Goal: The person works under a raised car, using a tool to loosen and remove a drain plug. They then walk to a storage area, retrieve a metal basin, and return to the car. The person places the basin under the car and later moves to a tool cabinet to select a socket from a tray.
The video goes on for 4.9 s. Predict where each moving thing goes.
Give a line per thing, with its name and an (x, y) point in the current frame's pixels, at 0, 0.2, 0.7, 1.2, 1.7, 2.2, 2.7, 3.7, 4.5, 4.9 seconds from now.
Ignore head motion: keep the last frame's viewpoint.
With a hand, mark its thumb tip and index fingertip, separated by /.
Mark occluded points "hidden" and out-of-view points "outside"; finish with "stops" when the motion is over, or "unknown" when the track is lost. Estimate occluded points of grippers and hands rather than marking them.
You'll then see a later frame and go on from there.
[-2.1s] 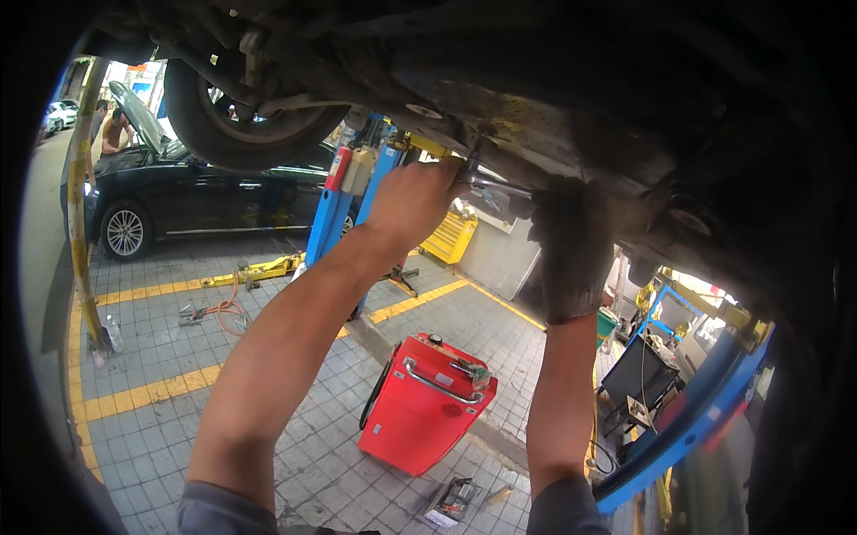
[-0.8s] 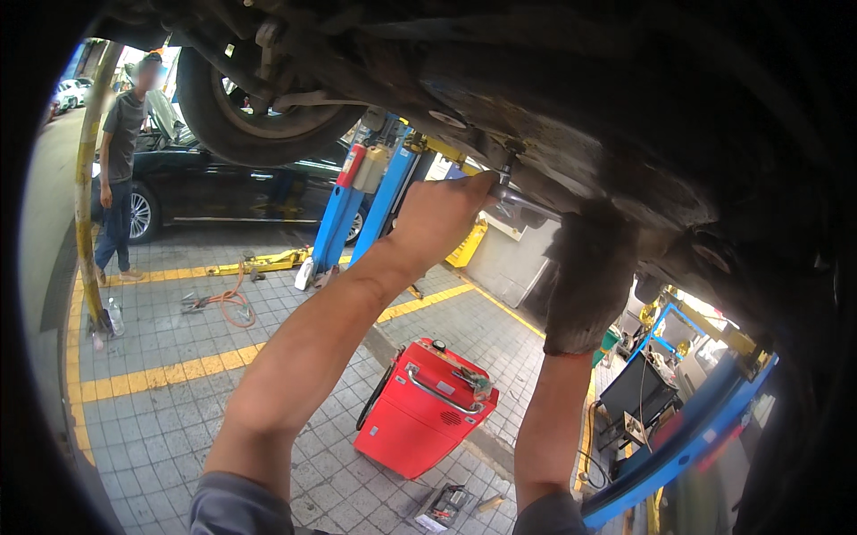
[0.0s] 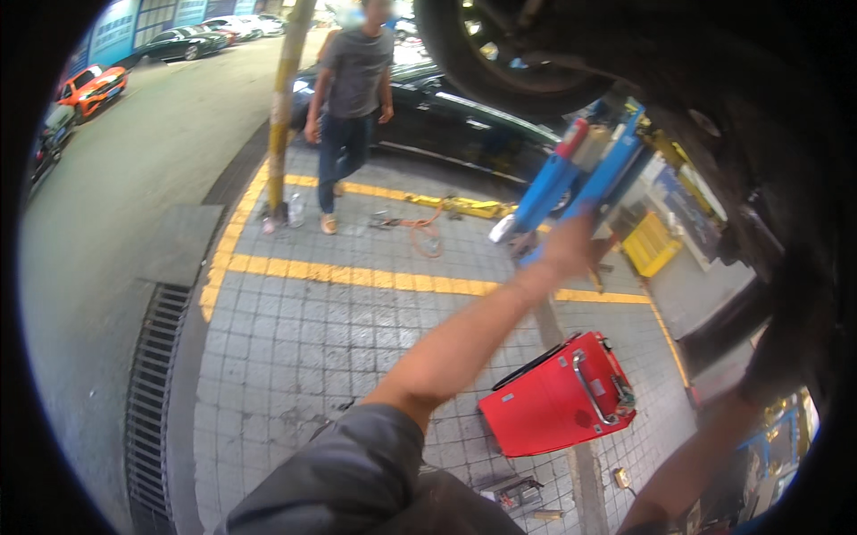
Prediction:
ratchet wrench with black handle: (771, 252) (770, 251) (758, 199) (771, 220) (786, 262) (785, 264) (787, 269) (775, 246) (779, 253) (771, 240)
left hand: (611, 241)/(588, 208) (383, 255)/(365, 243) (323, 272)/(304, 252) (679, 266)/(691, 218) (772, 268)/(776, 244) (769, 268)/(774, 243) (771, 267)/(776, 244) (739, 189)/(743, 210) (742, 173)/(756, 188) (739, 163)/(754, 185)

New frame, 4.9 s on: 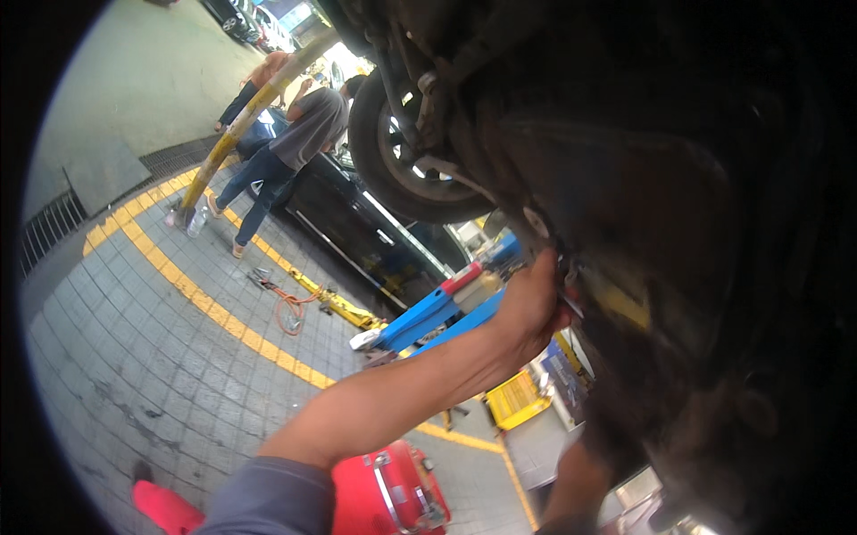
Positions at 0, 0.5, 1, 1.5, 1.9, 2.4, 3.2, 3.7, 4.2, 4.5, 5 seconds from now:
ratchet wrench with black handle: (578, 313) (588, 326) (586, 320) (578, 329) (572, 337) (577, 323) (583, 318) (587, 321) (554, 313) (540, 290) (522, 247)
left hand: (552, 245)/(572, 270) (550, 249)/(571, 268) (551, 249)/(568, 270) (541, 252)/(565, 277) (558, 264)/(550, 279) (556, 262)/(564, 283) (552, 258)/(558, 281) (554, 267)/(565, 287) (545, 306)/(553, 281) (534, 294)/(548, 273) (537, 269)/(528, 258)
right hand: (615, 385)/(612, 370) (629, 404)/(633, 389) (594, 392)/(606, 376) (509, 297)/(523, 265) (611, 366)/(598, 347) (614, 359)/(610, 338) (617, 341)/(589, 332) (623, 349)/(608, 336) (580, 381)/(561, 320) (587, 336)/(586, 306) (548, 269)/(533, 254)

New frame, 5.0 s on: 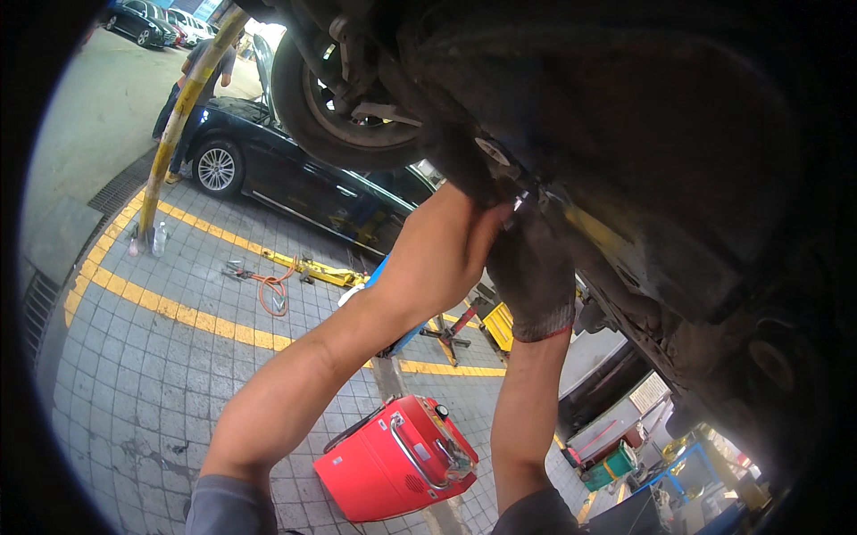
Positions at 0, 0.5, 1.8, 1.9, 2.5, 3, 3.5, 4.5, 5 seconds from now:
ratchet wrench with black handle: (479, 185) (456, 184) (448, 412) (467, 413) (417, 412) stops
chrome bit socket: (518, 202) hidden (481, 413) (498, 428) hidden hidden hidden hidden hidden
gray work glove: hidden hidden hidden hidden hidden hidden hidden (424, 471) (458, 459)
left hand: (501, 211)/(489, 198) (489, 208)/(481, 198) (406, 422)/(400, 402) (387, 432)/(381, 420) (226, 516)/(222, 514) (224, 522)/(220, 520) (338, 455)/(331, 454) (380, 439)/(379, 445) (268, 493)/(261, 493)
right hand: (515, 207)/(495, 191) (531, 195)/(507, 182) (476, 415)/(465, 413) (492, 430)/(484, 426) (423, 420)/(424, 421) (425, 418)/(430, 421) (371, 447)/(337, 450) (458, 485)/(452, 477) (453, 477)/(453, 477)

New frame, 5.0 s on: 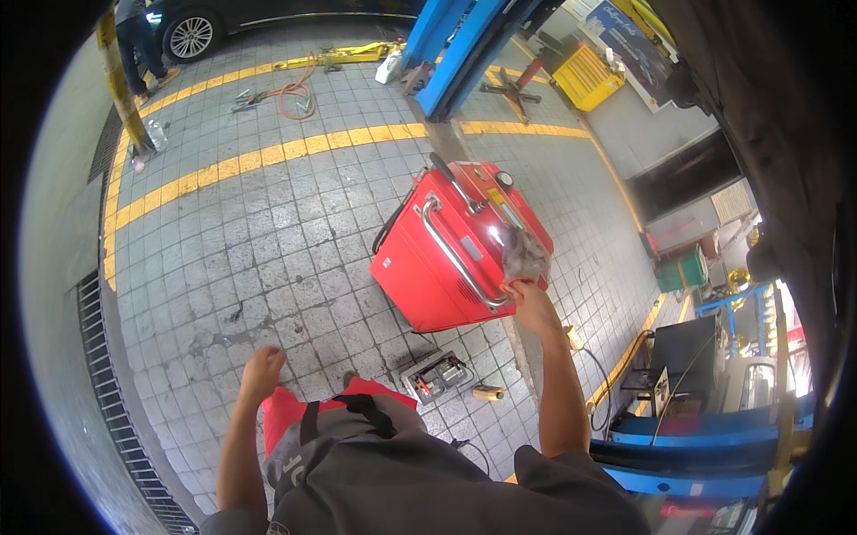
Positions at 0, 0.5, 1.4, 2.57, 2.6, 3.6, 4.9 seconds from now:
ratchet wrench with black handle: (454, 183) (455, 184) (300, 314) (205, 396) (204, 399) (193, 419) (195, 421)
left hand: (281, 354)/(278, 354) (249, 420)/(253, 423) (352, 332)/(337, 297) (222, 384)/(215, 388) (221, 385)/(215, 390) (198, 407)/(200, 416) (199, 413)/(199, 422)
right hand: (514, 290)/(515, 288) (475, 202)/(486, 196) (368, 300)/(370, 295) unknown

